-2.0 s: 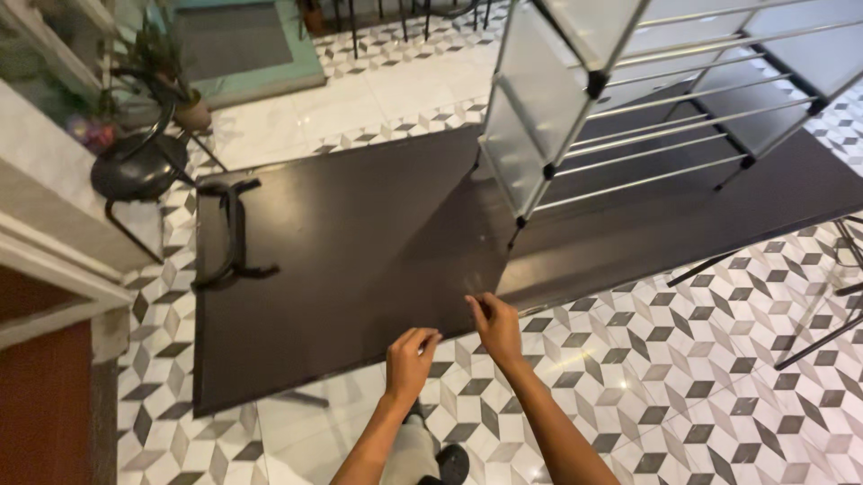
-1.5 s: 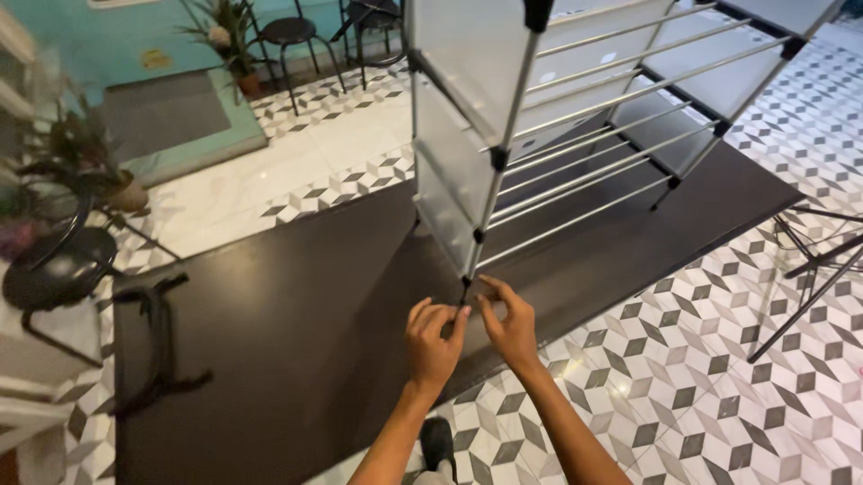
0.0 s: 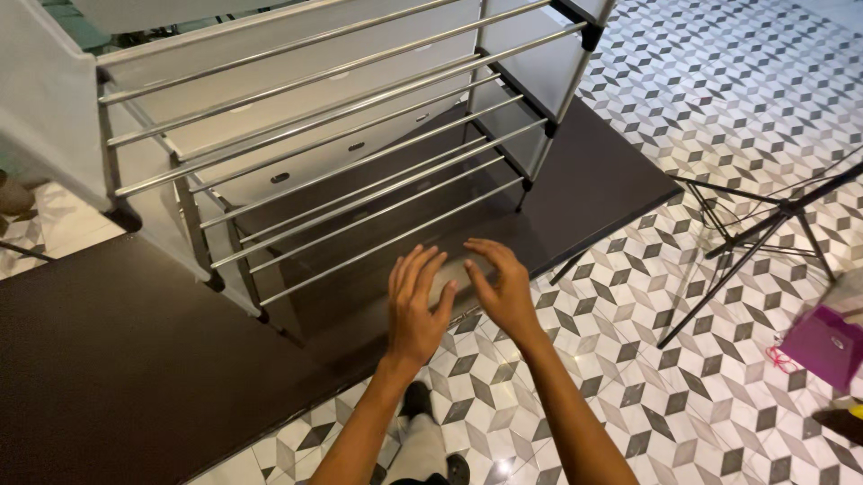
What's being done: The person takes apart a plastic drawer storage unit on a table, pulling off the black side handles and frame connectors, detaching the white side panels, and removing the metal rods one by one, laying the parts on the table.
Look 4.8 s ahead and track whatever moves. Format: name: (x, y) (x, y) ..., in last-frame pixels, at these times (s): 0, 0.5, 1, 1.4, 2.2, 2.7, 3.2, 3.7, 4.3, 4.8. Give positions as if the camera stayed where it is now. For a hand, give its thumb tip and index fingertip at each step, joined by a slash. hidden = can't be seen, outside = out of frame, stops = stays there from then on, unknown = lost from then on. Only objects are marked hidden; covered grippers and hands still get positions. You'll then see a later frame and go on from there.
left hand: (453, 283)/(442, 256) (498, 153)/(490, 119) (495, 91)/(487, 52) (504, 74)/(497, 46) (504, 72)/(481, 44) (510, 73)/(483, 39) (520, 46)/(476, 39) outside outside outside
right hand: (468, 265)/(468, 246) (491, 164)/(488, 143) (506, 70)/(505, 45) (516, 55)/(509, 35) (557, 47)/(559, 25) (578, 28)/outside (576, 19)/outside outside outside outside

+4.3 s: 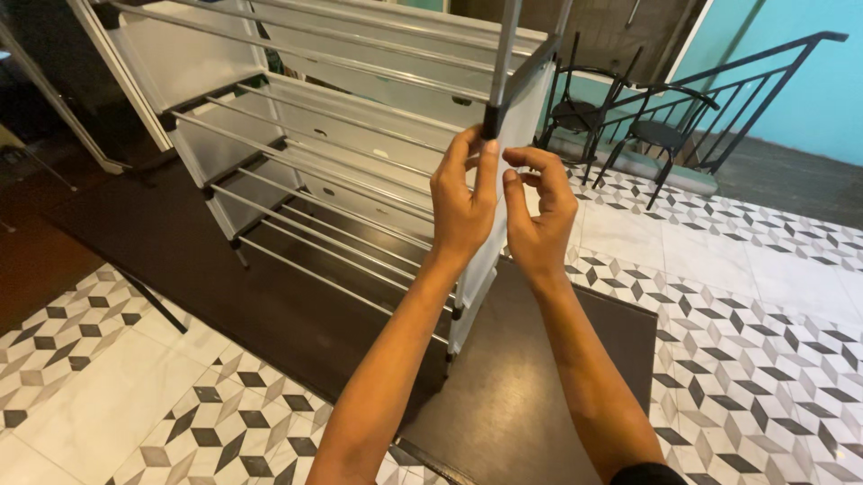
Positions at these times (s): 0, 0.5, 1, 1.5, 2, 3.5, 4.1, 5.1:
long silver metal rod: (276, 51) (276, 51) (276, 51) (276, 51) (238, 42) (228, 40) (239, 46) (253, 47)
left hand: (491, 142)/(488, 124) (488, 139)/(481, 107) (477, 117)/(476, 88) (490, 114)/(486, 93) (492, 120)/(492, 97) (493, 121)/(487, 104) (506, 117)/(494, 107) (511, 124)/(511, 105)
right hand: (510, 172)/(510, 154) (515, 147)/(529, 115) (477, 126)/(501, 91) (489, 128)/(516, 94) (497, 131)/(525, 109) (487, 129)/(513, 102) (498, 129)/(523, 104) (499, 130)/(526, 107)

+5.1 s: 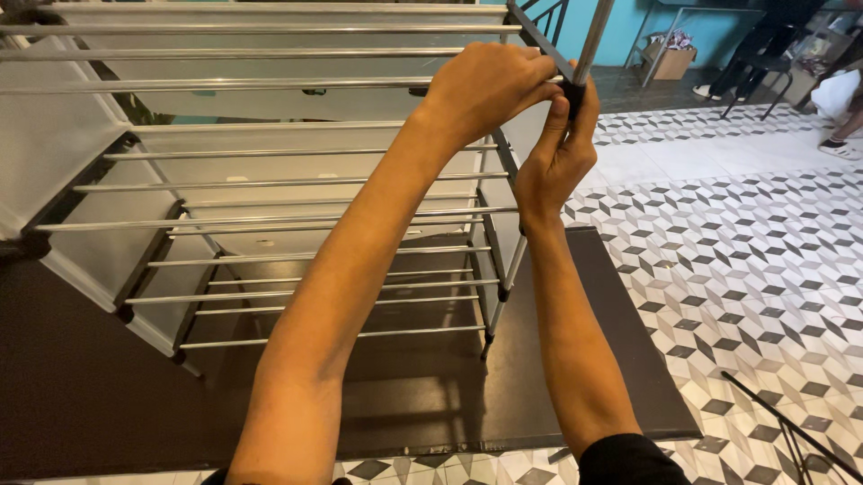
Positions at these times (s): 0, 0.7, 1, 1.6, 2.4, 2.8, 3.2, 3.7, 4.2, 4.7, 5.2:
long silver metal rod: (263, 85) (258, 86) (253, 86) (254, 79) (257, 85) (221, 82) (259, 77) (291, 80) (254, 72) (214, 92) (180, 87)
left hand: (556, 89)/(544, 70) (557, 86)/(524, 74) (558, 83)/(524, 73) (547, 94)/(536, 70) (550, 95)/(544, 70) (444, 88)/(469, 57) (326, 100)/(334, 51) (266, 119)/(247, 59) (199, 123)/(165, 64) (70, 144)/(18, 96) outside
right hand: (564, 98)/(579, 67) (565, 97)/(575, 70) (564, 96)/(573, 69) (563, 96)/(574, 66) (576, 96)/(576, 58) (533, 98)/(548, 58) (388, 95)/(373, 64) (306, 114)/(269, 75) (236, 116)/(184, 80) (132, 122)/(81, 94) outside

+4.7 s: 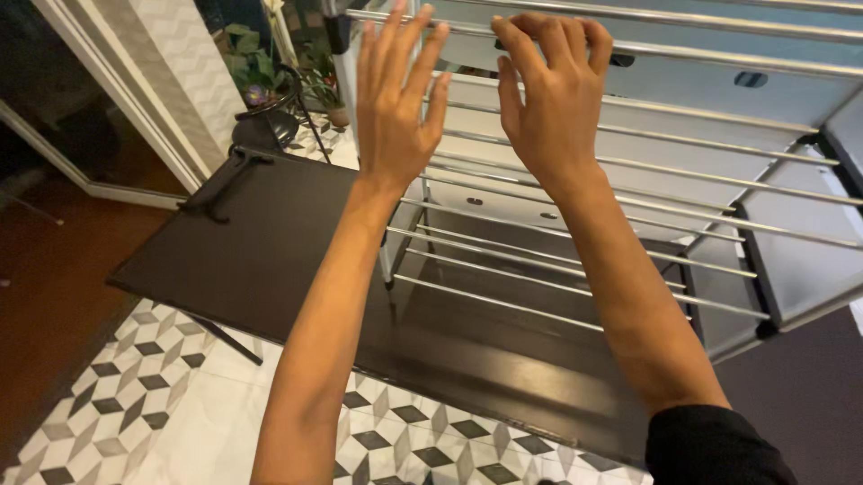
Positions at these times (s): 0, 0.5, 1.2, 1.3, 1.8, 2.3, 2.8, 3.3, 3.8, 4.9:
long silver metal rod: (620, 47) (577, 36) (609, 40) (609, 41) (606, 39) (602, 43) (606, 40) (605, 40) (636, 50) (593, 47)
left hand: (444, 74)/(442, 22) (364, 31)/outside (361, 15)/outside (361, 15)/outside (355, 13)/outside (360, 21)/outside (358, 34)/outside (385, 40)/(351, 2) (530, 78)/(530, 22) (846, 142)/outside
right hand: (513, 64)/(500, 29) (400, 41)/(385, 16) (371, 18)/(379, 4) (371, 17)/(380, 5) (372, 18)/outside (380, 25)/(376, 6) (434, 31)/(415, 11) (469, 33)/(440, 6) (628, 76)/(618, 22) outside

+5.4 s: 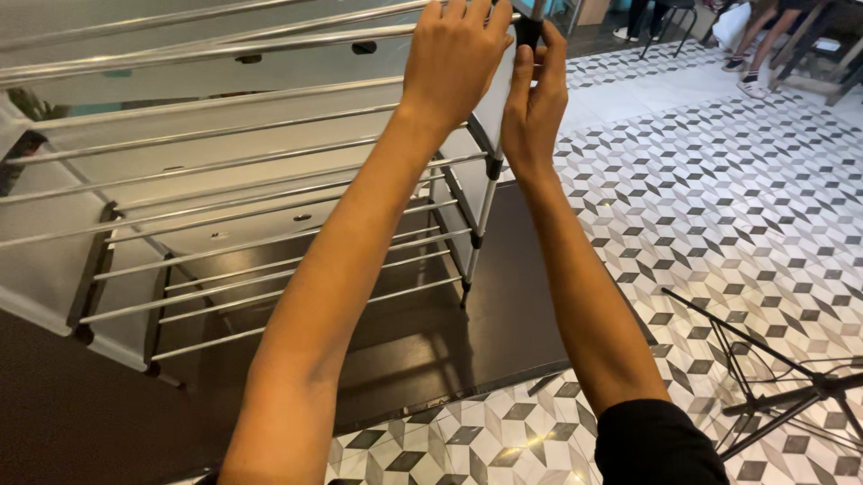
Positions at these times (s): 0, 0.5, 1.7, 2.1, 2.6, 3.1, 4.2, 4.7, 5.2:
long silver metal rod: (222, 51) (238, 65) (252, 60) (246, 62) (252, 64) (262, 63) (261, 64) (255, 65) (251, 62)
left hand: (507, 40)/(499, 10) (520, 37)/(498, 15) (527, 36)/(505, 29) (525, 38)/(504, 9) (526, 38)/(509, 16) (529, 37)/(508, 33) (517, 34)/(507, 27) (523, 34)/(507, 20) (518, 38)/(510, 29)
right hand: (524, 51)/(537, 21) (529, 43)/(522, 29) (526, 48)/(517, 39) (527, 49)/(519, 42) (530, 49)/(523, 40) (531, 50)/(524, 40) stops

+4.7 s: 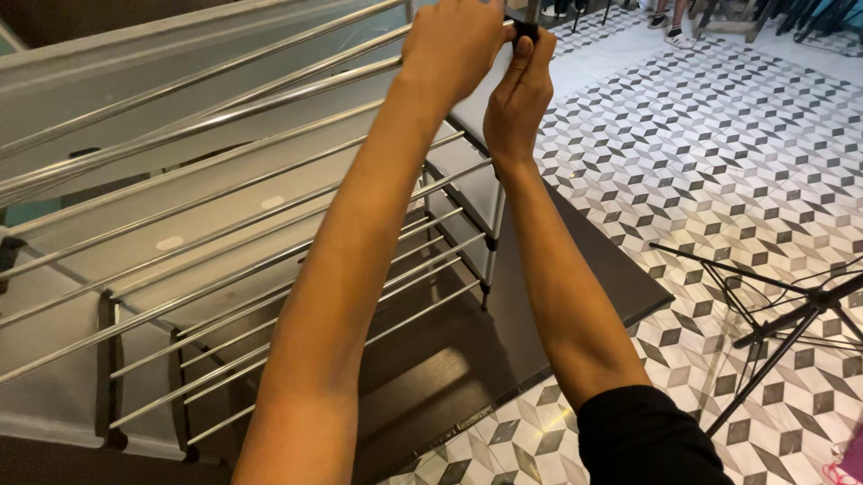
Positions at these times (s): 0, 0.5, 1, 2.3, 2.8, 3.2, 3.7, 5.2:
long silver metal rod: (236, 112) (231, 110) (246, 108) (245, 116) (241, 125) (233, 123) (230, 127) (267, 113)
left hand: (507, 29)/(487, 17) (503, 34)/(491, 26) (507, 34)/(494, 22) (504, 36)/(501, 27) (499, 45)/(498, 36) (497, 58)/(503, 44) (495, 65)/(496, 51) (97, 217)/(34, 158)
right hand: (526, 42)/(517, 35) (530, 40)/(521, 34) (532, 38)/(525, 32) (538, 38)/(532, 36) (545, 34)/(535, 22) (553, 39)/(531, 30) (531, 64)/(547, 25) (209, 151)/(163, 137)

